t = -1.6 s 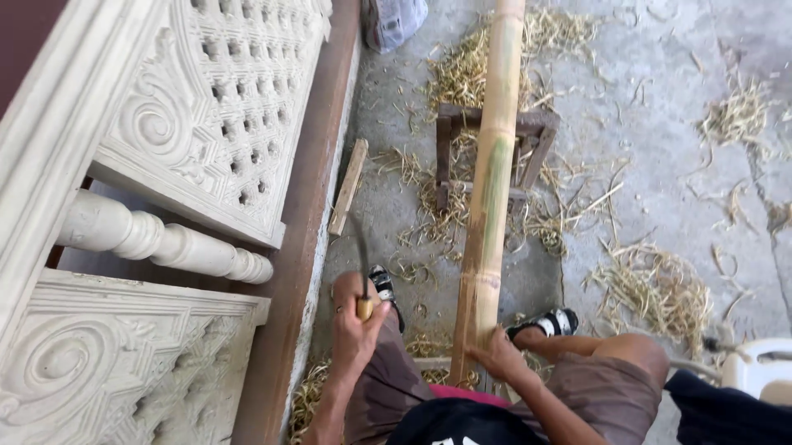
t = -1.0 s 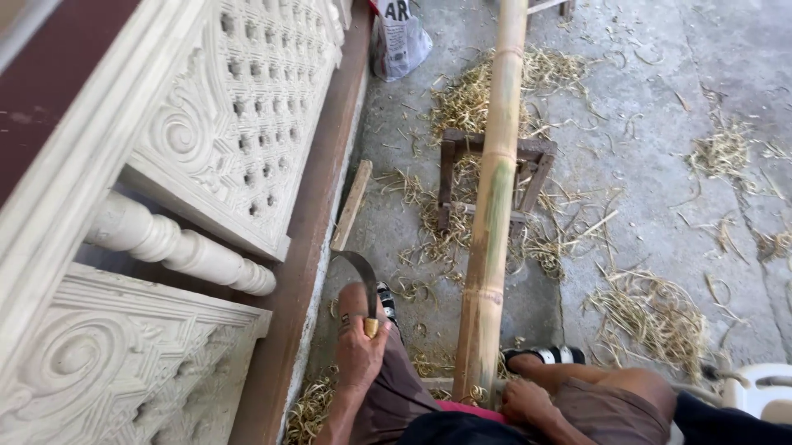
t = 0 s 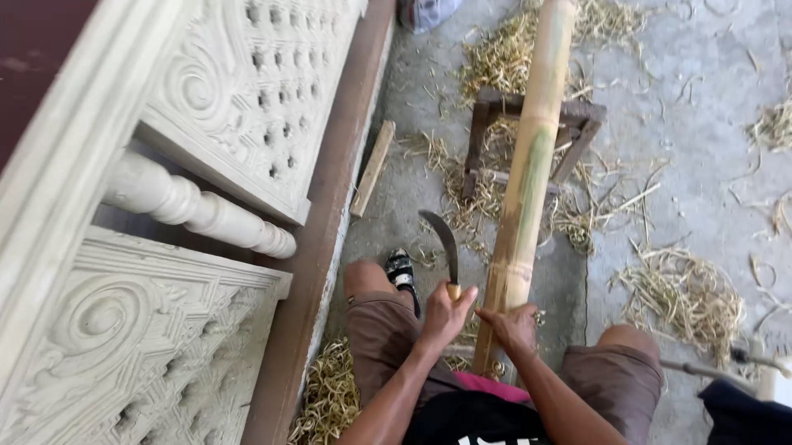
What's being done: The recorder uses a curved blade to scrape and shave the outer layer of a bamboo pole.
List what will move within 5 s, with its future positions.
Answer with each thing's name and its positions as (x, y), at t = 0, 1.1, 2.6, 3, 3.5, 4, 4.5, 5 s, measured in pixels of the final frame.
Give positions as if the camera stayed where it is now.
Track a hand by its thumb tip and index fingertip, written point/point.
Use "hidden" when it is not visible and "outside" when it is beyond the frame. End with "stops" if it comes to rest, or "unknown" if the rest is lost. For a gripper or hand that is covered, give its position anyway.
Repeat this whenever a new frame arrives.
curved blade with wooden handle: (450, 251) (455, 266) (524, 231) (531, 173) (523, 228) (519, 286) (533, 210) (532, 211)
bamboo pole: (530, 179) (532, 201) (529, 224) stops
left hand: (473, 293)/(463, 297) (483, 291)/(464, 300) (495, 232)/(478, 249) (518, 178)/(498, 190) (510, 233)/(489, 241) (504, 290)/(481, 298) (520, 211)/(501, 220) (520, 215)/(497, 224)
right hand: (478, 312)/(523, 311) (486, 312)/(522, 305) (556, 247)/(584, 234) (544, 178)/(551, 184) (538, 230)/(553, 242) (532, 294)/(547, 305) (549, 216)/(554, 222) (545, 219)/(560, 230)

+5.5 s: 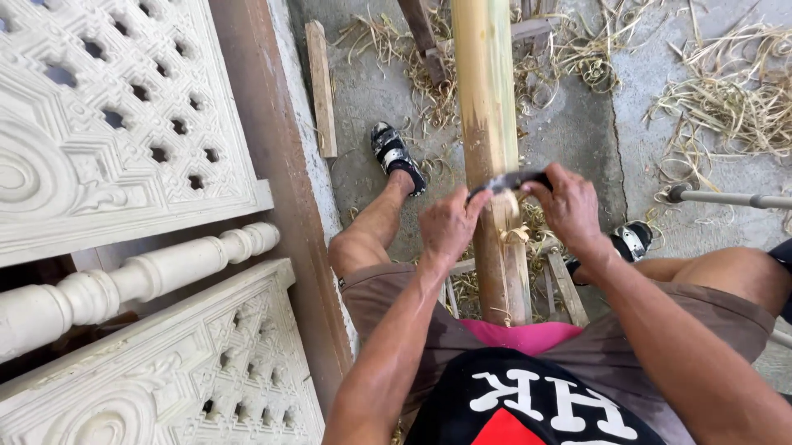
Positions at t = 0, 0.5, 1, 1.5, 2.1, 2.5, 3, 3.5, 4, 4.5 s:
curved blade with wooden handle: (507, 180) (498, 141) (494, 77) (509, 172) (505, 187) (495, 67) (506, 173) (504, 279) (486, 67) (500, 162)
left hand: (489, 195)/(466, 207) (476, 151)/(460, 167) (472, 88)/(451, 108) (487, 183)/(464, 196) (484, 192)/(463, 207) (477, 79)/(455, 95) (488, 184)/(464, 194) (488, 267)/(464, 272) (470, 80)/(450, 95) (481, 172)/(462, 190)
right hand: (522, 184)/(545, 186) (517, 146)/(535, 151) (509, 87)/(535, 91) (518, 181)/(548, 183) (521, 198)/(537, 204) (514, 75)/(529, 81) (516, 183)/(542, 185) (527, 283)/(528, 278) (506, 81)/(520, 80) (521, 166)/(524, 172)

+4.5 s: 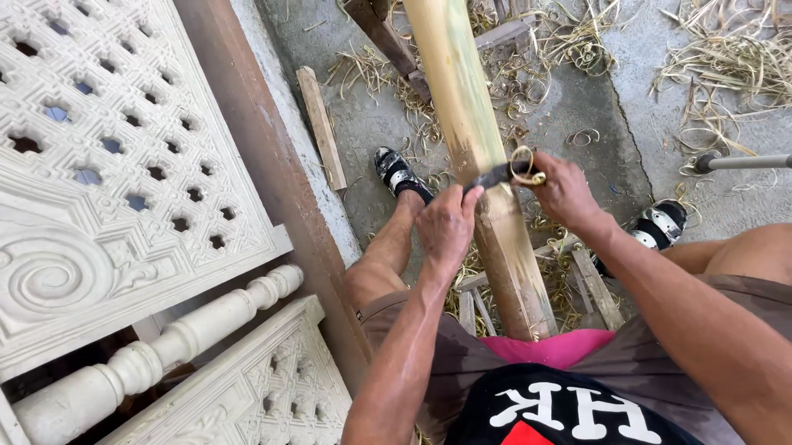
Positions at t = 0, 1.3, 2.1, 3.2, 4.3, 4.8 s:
curved blade with wooden handle: (497, 174) (515, 224) (525, 276) (505, 211) (515, 232) (519, 239)
left hand: (478, 189)/(463, 208) (500, 241)/(480, 256) (511, 292)/(490, 296) (488, 233)/(470, 242) (494, 249)/(474, 256) (499, 253)/(481, 265)
right hand: (520, 174)/(525, 178) (534, 227)/(550, 230) (550, 280)/(559, 273) (523, 214)/(541, 213) (538, 231)/(562, 237) (549, 241)/(562, 245)

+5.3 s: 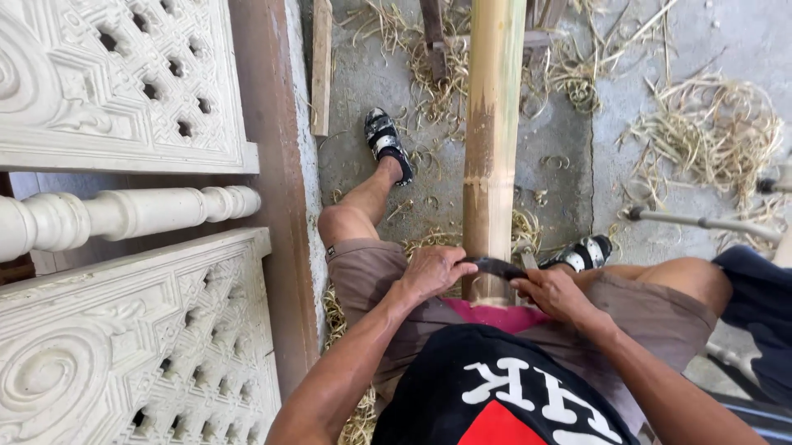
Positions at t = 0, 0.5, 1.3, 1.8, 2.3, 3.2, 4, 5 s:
curved blade with wooden handle: (495, 266) (494, 223) (499, 238) (493, 104) (497, 60) (498, 222) (499, 104) (484, 165)
left hand: (477, 266)/(455, 266) (471, 225)/(452, 234) (480, 241)/(464, 243) (471, 111)/(457, 123) (476, 68)/(461, 81) (476, 227)/(456, 229) (477, 112)/(463, 119) (464, 172)/(448, 183)
right hand: (519, 275)/(525, 276) (520, 233)/(536, 245) (522, 260)/(528, 274) (519, 109)/(531, 119) (523, 68)/(545, 81) (521, 235)/(540, 245) (527, 109)/(547, 122) (511, 174)/(525, 184)

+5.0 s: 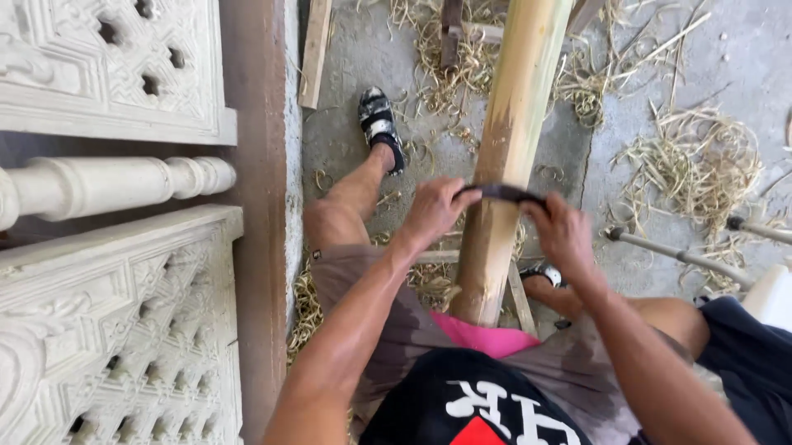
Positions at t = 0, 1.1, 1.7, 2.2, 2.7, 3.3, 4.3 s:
curved blade with wooden handle: (500, 192) (507, 202) (517, 156) (538, 86) (519, 228) (527, 200) (508, 270)
left hand: (479, 197)/(459, 204) (485, 207)/(465, 211) (493, 159)/(473, 168) (514, 92)/(495, 96) (494, 232)/(473, 237) (506, 208)/(485, 205) (487, 274)/(469, 272)
right hand: (527, 206)/(538, 217) (527, 217)/(549, 230) (543, 167)/(557, 178) (562, 100)/(579, 111) (541, 239)/(554, 249) (544, 212)/(566, 221) (529, 278)/(542, 286)

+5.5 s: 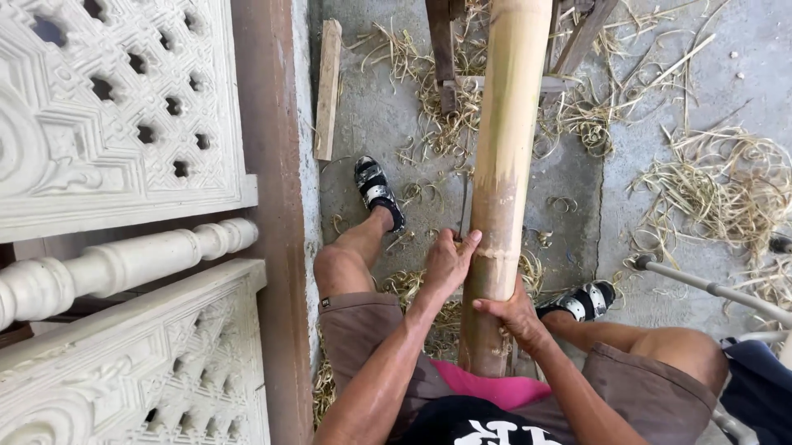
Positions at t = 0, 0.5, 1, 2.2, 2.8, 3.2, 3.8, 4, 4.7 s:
curved blade with wooden handle: (467, 208) (437, 160) (514, 133) (503, 302) (533, 117) (526, 202) (504, 318) (502, 288) (521, 183)
left hand: (475, 231)/(458, 240) (414, 214)/(412, 218) (491, 141)/(475, 154) (486, 309)/(456, 316) (511, 127)/(484, 139) (506, 212)/(482, 216) (486, 328)/(454, 330) (488, 295)/(456, 299) (500, 195)/(476, 200)
right hand: (476, 300)/(494, 265) (644, 262)/(647, 259) (543, 139)/(547, 144) (522, 313)/(536, 316) (548, 131)/(563, 137) (546, 208)/(560, 221) (517, 328)/(534, 335) (524, 300)/(528, 302) (535, 193)/(554, 202)

